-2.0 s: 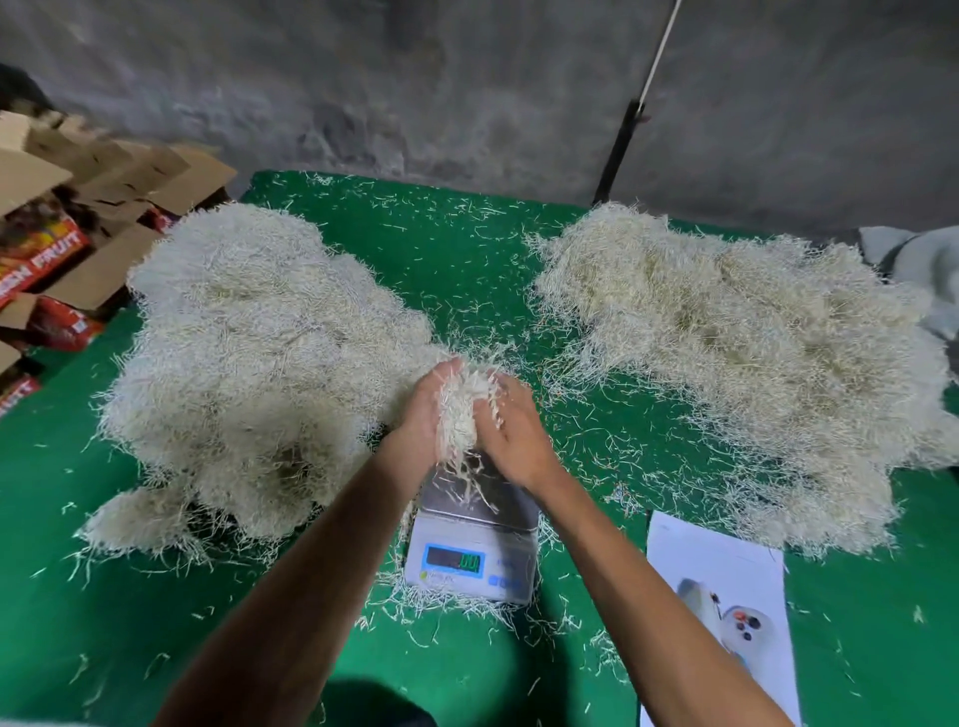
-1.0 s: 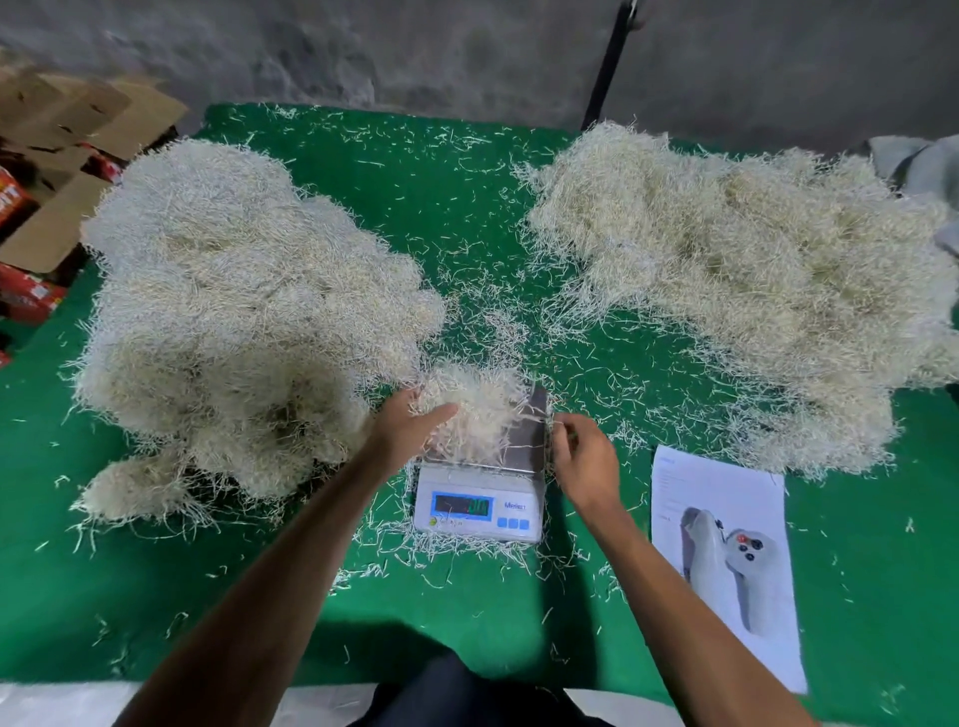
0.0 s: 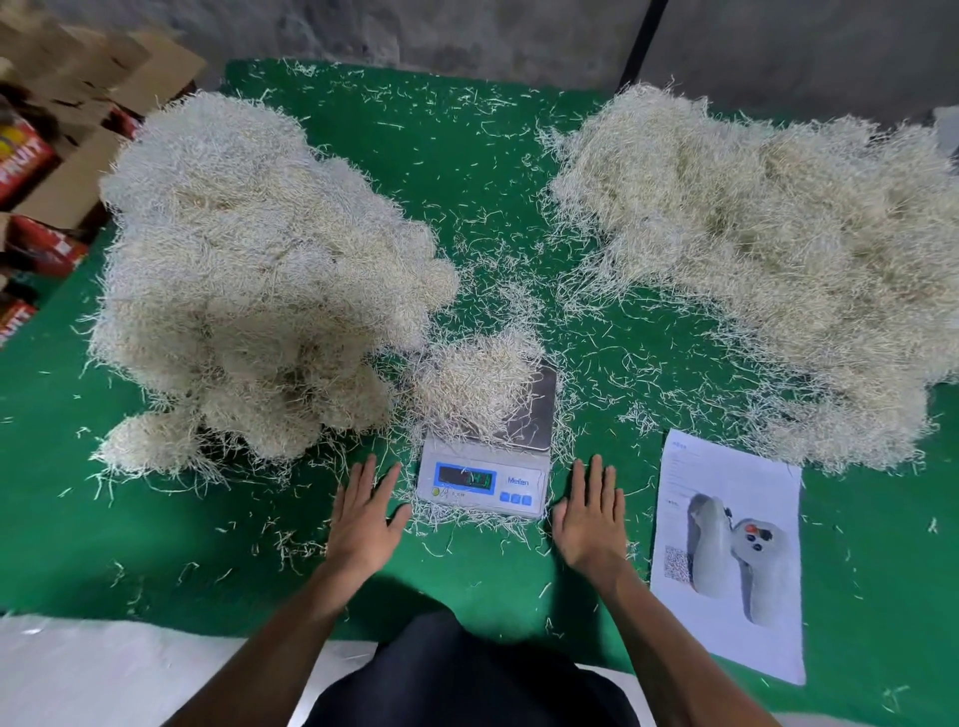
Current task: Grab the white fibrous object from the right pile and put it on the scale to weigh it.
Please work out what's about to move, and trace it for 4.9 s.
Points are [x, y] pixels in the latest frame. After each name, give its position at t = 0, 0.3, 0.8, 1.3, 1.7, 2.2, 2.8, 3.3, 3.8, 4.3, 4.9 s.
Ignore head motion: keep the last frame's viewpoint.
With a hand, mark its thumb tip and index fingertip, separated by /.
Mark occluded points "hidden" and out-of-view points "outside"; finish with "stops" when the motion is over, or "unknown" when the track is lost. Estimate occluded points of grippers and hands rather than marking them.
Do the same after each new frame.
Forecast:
small white fiber tuft: hidden hidden hidden [535, 287] [566, 264] [558, 331] stops
left hand: [407, 502]/[390, 459] [407, 502]/[391, 460] [505, 381]/[473, 332] [497, 372]/[475, 342] [501, 368]/[474, 341] [376, 414]/[384, 433] [389, 479]/[385, 503] [392, 452]/[396, 474] [498, 365]/[487, 341] [489, 340]/[473, 324] [492, 344]/[471, 321]
right hand: [564, 495]/[587, 459] [564, 495]/[583, 460] [513, 389]/[490, 329] [558, 282]/[546, 267] [578, 271]/[595, 245] [576, 463]/[590, 433] [570, 477]/[585, 447] [581, 440]/[584, 436] [484, 347]/[499, 357] [501, 260]/[504, 274] [529, 210]/[525, 224]

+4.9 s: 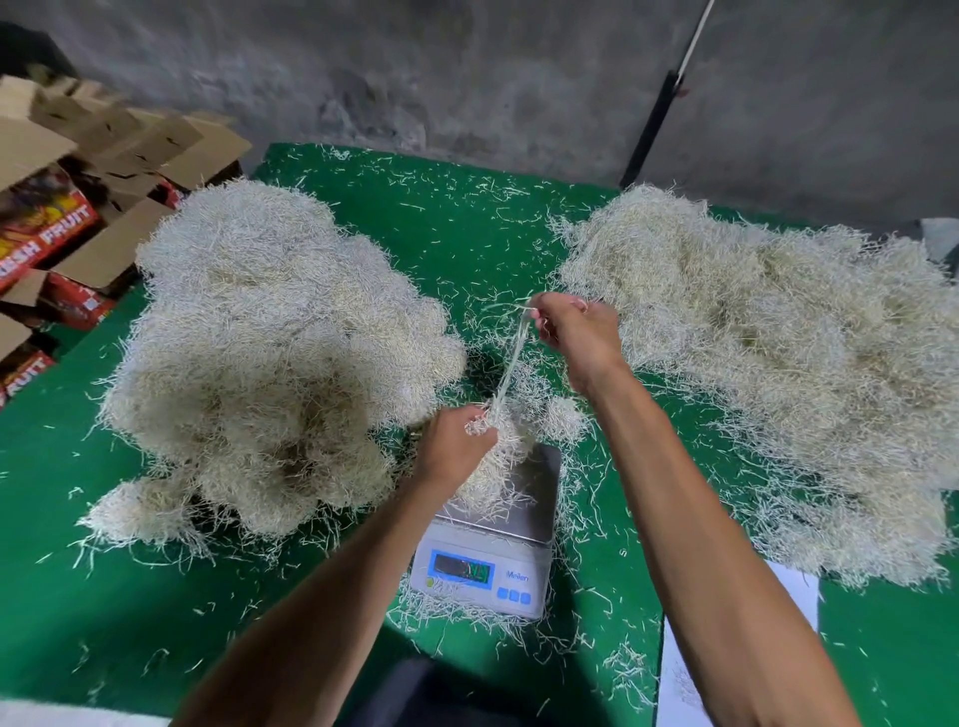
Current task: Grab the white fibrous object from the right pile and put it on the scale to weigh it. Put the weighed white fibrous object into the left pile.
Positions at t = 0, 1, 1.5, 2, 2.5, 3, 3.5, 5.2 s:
left hand: [496, 429]/[477, 403] [484, 447]/[467, 428] [472, 446]/[459, 423] [494, 439]/[474, 411] [492, 421]/[477, 396] [491, 424]/[478, 402] [475, 423]/[443, 400] unknown
right hand: [539, 308]/[535, 321] [572, 175]/[566, 185] [646, 261]/[635, 258] [520, 416]/[505, 390] [502, 398]/[487, 382] [501, 405]/[484, 390] [524, 401]/[512, 399] unknown

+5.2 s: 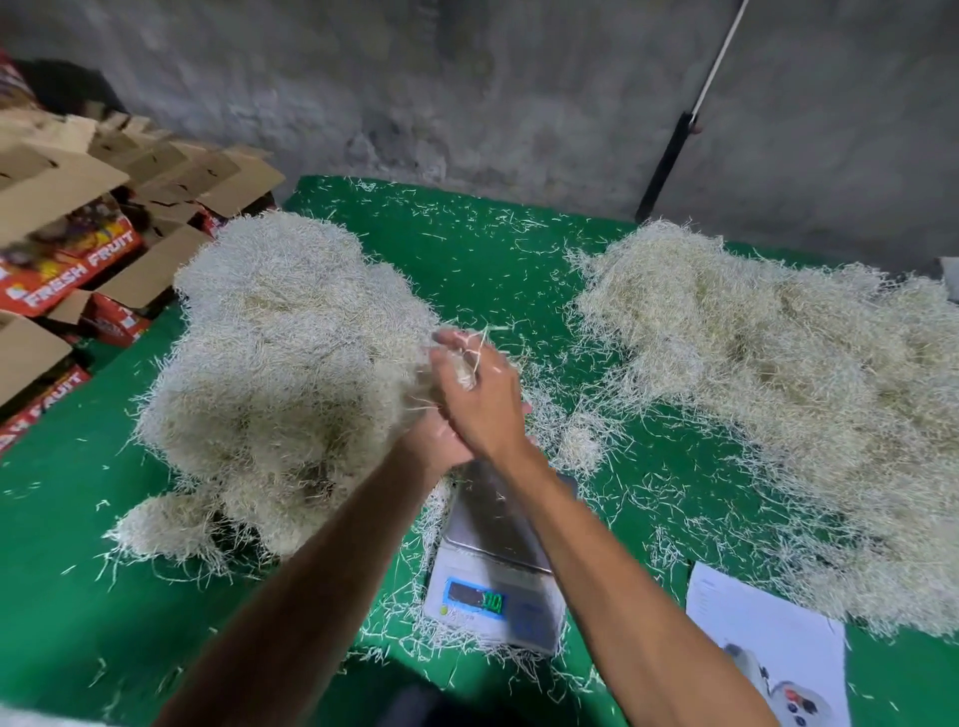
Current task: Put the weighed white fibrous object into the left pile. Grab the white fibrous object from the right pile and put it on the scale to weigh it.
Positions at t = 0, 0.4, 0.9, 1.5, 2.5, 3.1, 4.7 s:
white fibrous clump: hidden hidden [428, 374] [384, 357] [454, 368] hidden hidden
white fibrous clump: hidden hidden hidden hidden hidden [569, 436] [499, 438]

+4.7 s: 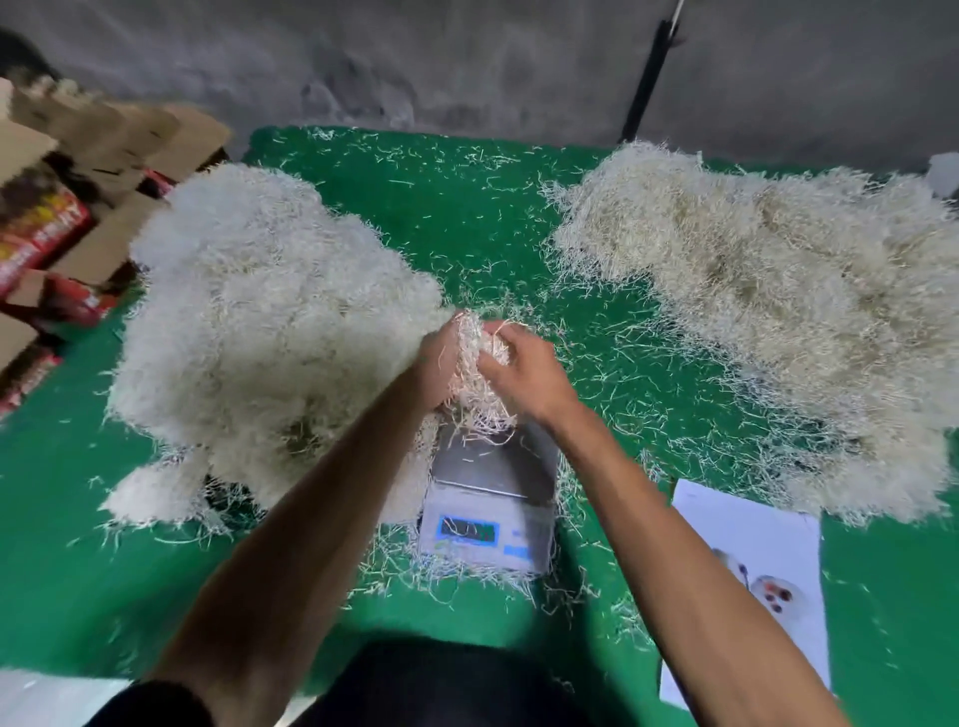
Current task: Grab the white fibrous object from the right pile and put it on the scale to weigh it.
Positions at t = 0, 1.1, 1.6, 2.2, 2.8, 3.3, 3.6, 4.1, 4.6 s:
white fibrous clump: [477, 378] [490, 443] [490, 443] [490, 443] [490, 443] [490, 443] [490, 443] [484, 434] [513, 447]
left hand: [467, 325]/[488, 341] [405, 424]/[399, 392] [217, 273]/[213, 242] [397, 372]/[391, 351] [320, 408]/[327, 356] [209, 285]/[173, 235] [244, 312]/[216, 278] [461, 409]/[455, 365] [585, 389]/[573, 366]
right hand: [479, 357]/[485, 322] [513, 376]/[518, 403] [408, 343]/[414, 371] [475, 365]/[478, 395] [518, 388]/[511, 410] [481, 374]/[477, 400] [474, 376]/[471, 401] [490, 393]/[508, 374] [607, 407]/[627, 397]

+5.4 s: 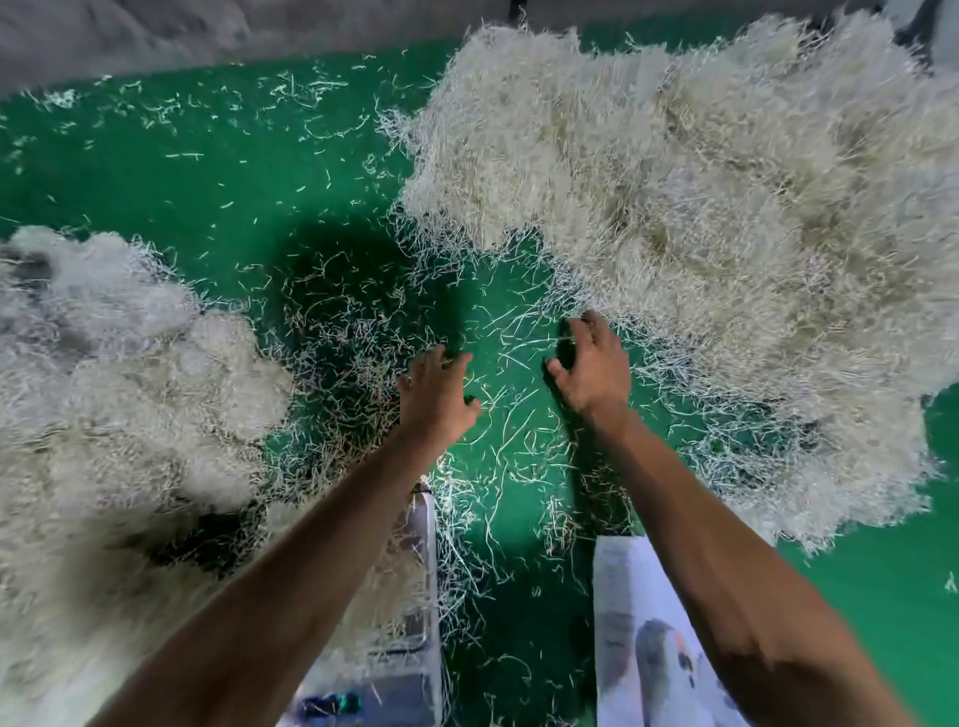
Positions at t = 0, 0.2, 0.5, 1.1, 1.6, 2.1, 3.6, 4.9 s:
white fibrous clump: [363, 577] [363, 577] [363, 577] [363, 577] [299, 618] [337, 571] stops
wisp of loose white fibers: hidden hidden hidden hidden hidden hidden outside [388, 445]
left hand: [478, 402]/[465, 353] [472, 404]/[455, 363] [482, 401]/[477, 373] [469, 496]/[462, 502] [226, 544]/[236, 540] [194, 669]/[203, 650] outside [339, 422]/[346, 446]
right hand: [548, 356]/[575, 319] [558, 342]/[578, 316] [548, 389]/[542, 385] [409, 574]/[412, 573] [338, 646]/[358, 592] [468, 628]/[488, 577] outside [420, 451]/[431, 429]

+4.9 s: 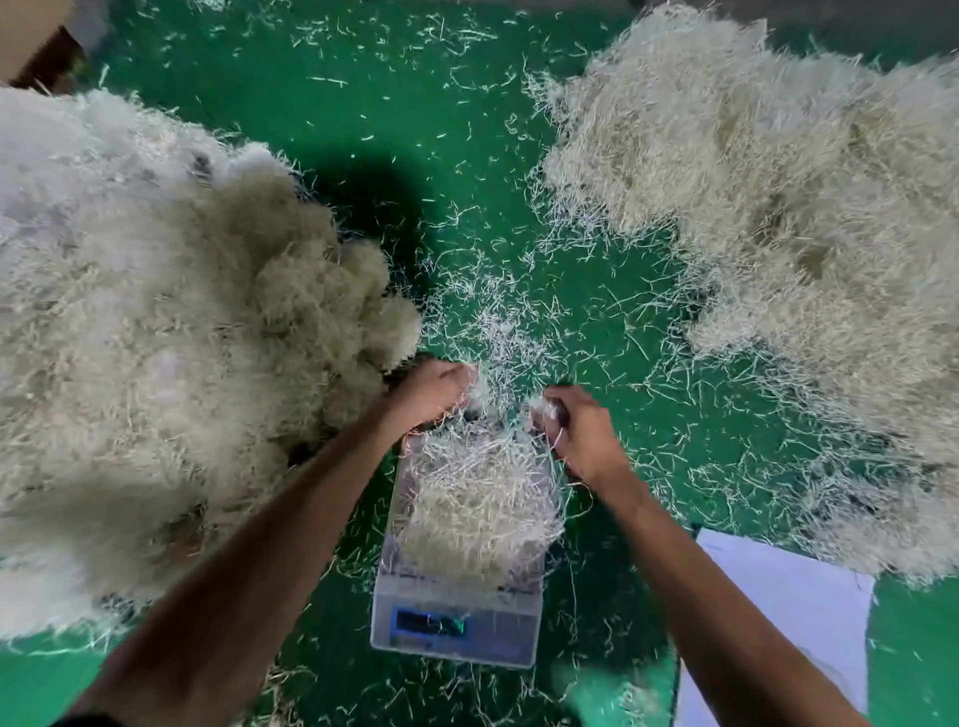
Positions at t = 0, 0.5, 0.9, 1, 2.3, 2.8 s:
wisp of loose white fibers: [509, 402] [509, 386] [564, 306] [540, 354] hidden hidden
left hand: [473, 370]/[469, 394] [432, 352]/[449, 370] unknown
right hand: [539, 414]/[547, 396] [549, 405]/[539, 373] [583, 339]/[594, 316] [565, 375]/[564, 361] [546, 517]/[551, 501] [524, 538]/[551, 472]

